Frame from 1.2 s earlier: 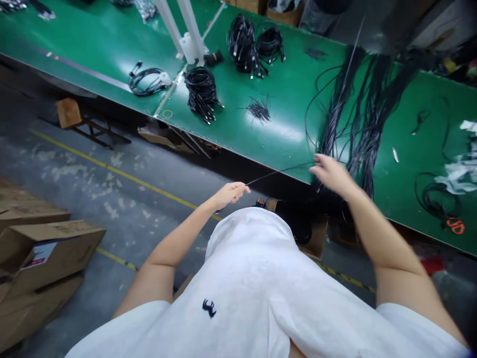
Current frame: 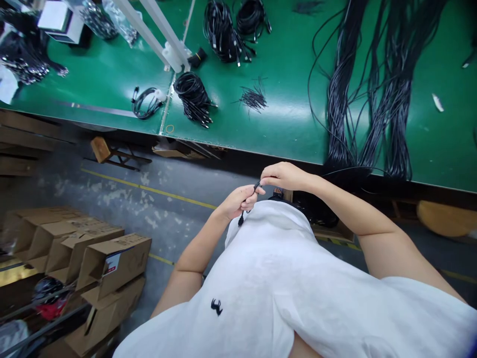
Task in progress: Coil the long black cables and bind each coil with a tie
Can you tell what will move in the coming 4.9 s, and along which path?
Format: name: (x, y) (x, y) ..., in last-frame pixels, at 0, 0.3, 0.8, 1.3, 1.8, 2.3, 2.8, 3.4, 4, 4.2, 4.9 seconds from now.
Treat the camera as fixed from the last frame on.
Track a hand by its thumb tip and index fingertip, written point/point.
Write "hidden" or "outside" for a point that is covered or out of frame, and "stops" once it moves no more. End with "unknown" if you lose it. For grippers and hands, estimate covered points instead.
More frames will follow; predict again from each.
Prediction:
black cable: (253, 191) (225, 181) (254, 193) (228, 184) (249, 193) (230, 184) (230, 177) (285, 171) (282, 137) (229, 145) (258, 199)
left hand: (256, 188)/(263, 193) (204, 172)/(211, 170) (260, 193)/(266, 203) (218, 172)/(226, 169) (258, 194)/(264, 203) (207, 178)/(215, 172) (241, 174)/(247, 175) (290, 161)/(291, 172) (264, 139)/(266, 151) (193, 150)/(194, 159) (257, 199)/(261, 205)
right hand: (260, 180)/(262, 183) (290, 169)/(288, 173) (267, 189)/(270, 192) (282, 194)/(285, 199) (273, 185)/(274, 190) (295, 187)/(295, 192) (276, 194)/(284, 196) (296, 158)/(298, 165) unknown

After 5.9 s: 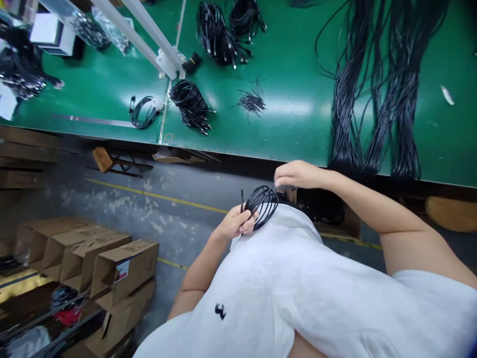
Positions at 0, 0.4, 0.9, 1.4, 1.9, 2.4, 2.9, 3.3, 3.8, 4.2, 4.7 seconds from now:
black cable: (260, 206) (227, 197) (242, 198) (241, 234) (231, 232) (226, 183) (226, 134) (225, 129) (233, 121) (233, 118) (224, 118)
left hand: (248, 210)/(252, 216) (196, 190)/(203, 193) (255, 208)/(257, 209) (246, 246)/(249, 249) (224, 225)/(231, 226) (212, 174)/(219, 179) (210, 136)/(219, 146) (211, 125)/(221, 139) (215, 116)/(227, 127) (221, 105)/(228, 117) (225, 119)/(231, 126)
right hand: (276, 180)/(281, 183) (311, 165)/(313, 168) (261, 208)/(262, 204) (246, 232)/(244, 230) (230, 219)/(236, 218) (233, 167)/(238, 173) (240, 115)/(234, 131) (231, 124)/(238, 129) (232, 117)/(226, 117) (233, 114)/(232, 119) (259, 99)/(261, 101)

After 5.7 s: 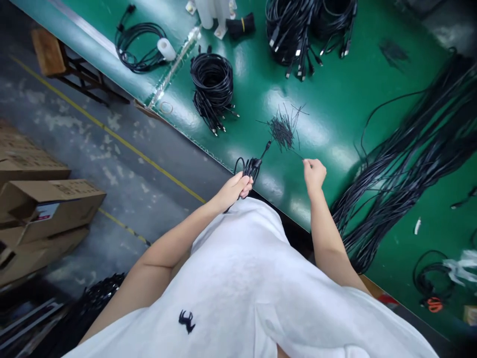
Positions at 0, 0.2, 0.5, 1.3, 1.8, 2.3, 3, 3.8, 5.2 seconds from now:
black cable: (249, 169) (246, 176) (249, 183) (236, 184) (231, 197) (235, 197) (225, 177) (247, 175) (245, 163)
black twist tie: (297, 154) (298, 156) (270, 196) hidden hidden hidden hidden hidden hidden
left hand: (252, 177)/(250, 185) (249, 182)/(247, 190) (252, 190)/(252, 197) (246, 196)/(243, 201) (244, 204)/(240, 208) (250, 202)/(247, 193) (242, 181)/(244, 157) (250, 184)/(249, 186) (253, 160)/(255, 167)
right hand: (307, 163)/(302, 165) (309, 164)/(304, 165) (276, 192)/(275, 193) (246, 199)/(245, 198) (241, 207)/(235, 197) (248, 203)/(253, 202) (240, 170)/(242, 168) (245, 168)/(248, 168) (255, 160)/(257, 169)

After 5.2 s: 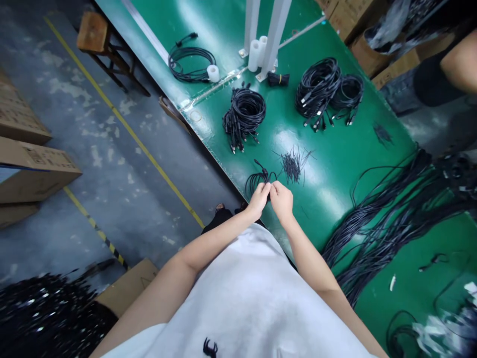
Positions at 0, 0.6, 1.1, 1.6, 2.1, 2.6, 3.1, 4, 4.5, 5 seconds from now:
black cable: (260, 184) (271, 179) (251, 107) stops
black cable: hidden hidden hidden hidden hidden (266, 247) (269, 335) (251, 285) (210, 249) (218, 314)
left hand: (268, 184)/(269, 190) (268, 164)/(268, 172) (236, 93)/(241, 99) (243, 150)/(244, 146) (245, 259)/(246, 251) (203, 263)/(207, 256) (242, 302)/(258, 285) (238, 278)/(237, 277) (193, 254)/(199, 249) (217, 311)/(227, 306)
right hand: (272, 185)/(271, 193) (281, 165)/(280, 174) (265, 154)/(263, 154) (282, 261)/(280, 262) (269, 254)/(271, 250) (262, 250)/(263, 251) outside/(285, 355) (268, 301)/(262, 302) (252, 296)/(255, 297) (236, 300)/(237, 292)

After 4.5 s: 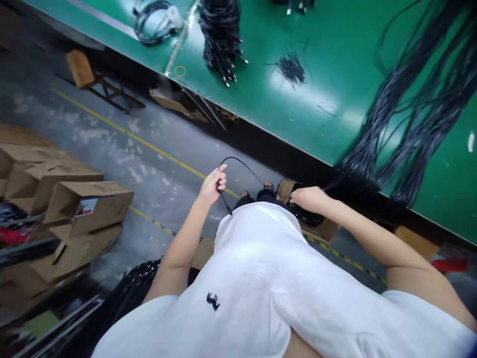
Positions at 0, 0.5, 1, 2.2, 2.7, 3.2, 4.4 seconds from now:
black cable: (237, 165) (261, 191) (255, 191) (274, 197) (278, 183) (226, 168) (284, 183)
left hand: (224, 170)/(228, 169) (258, 182)/(267, 183) (248, 176)/(251, 181) (275, 184)/(274, 191) (264, 175)/(259, 189) (222, 159)/(220, 168) (293, 172)/(293, 179)
right hand: (294, 195)/(298, 197) (272, 171)/(273, 175) (341, 137)/(340, 145) (277, 182)/(279, 187) (473, 130)/(430, 147) (297, 185)/(299, 191) (301, 170)/(297, 176)

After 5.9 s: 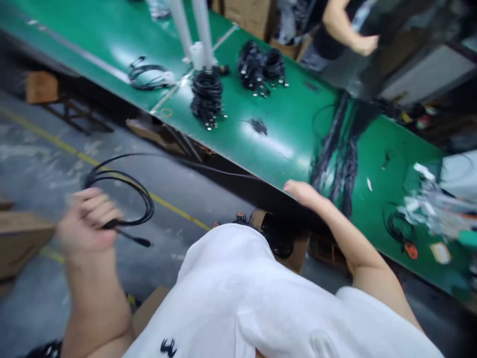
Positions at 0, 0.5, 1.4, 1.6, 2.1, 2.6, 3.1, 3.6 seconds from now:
black cable: (121, 197) (224, 201) (225, 206) (159, 175) (235, 214) (228, 218) (229, 205) (217, 209)
left hand: (118, 195)/(111, 204) (228, 204)/(228, 208) (201, 185)/(199, 194) (122, 171)/(108, 175) (232, 211)/(229, 215) (217, 202)/(222, 205) (238, 209)/(235, 213) (204, 195)/(210, 203)
right hand: (283, 184)/(287, 189) (233, 208)/(237, 211) (295, 192)/(295, 201) (294, 213)/(288, 217) (259, 208)/(255, 214) (282, 188)/(279, 192) (245, 234)/(250, 238) (283, 193)/(282, 196)

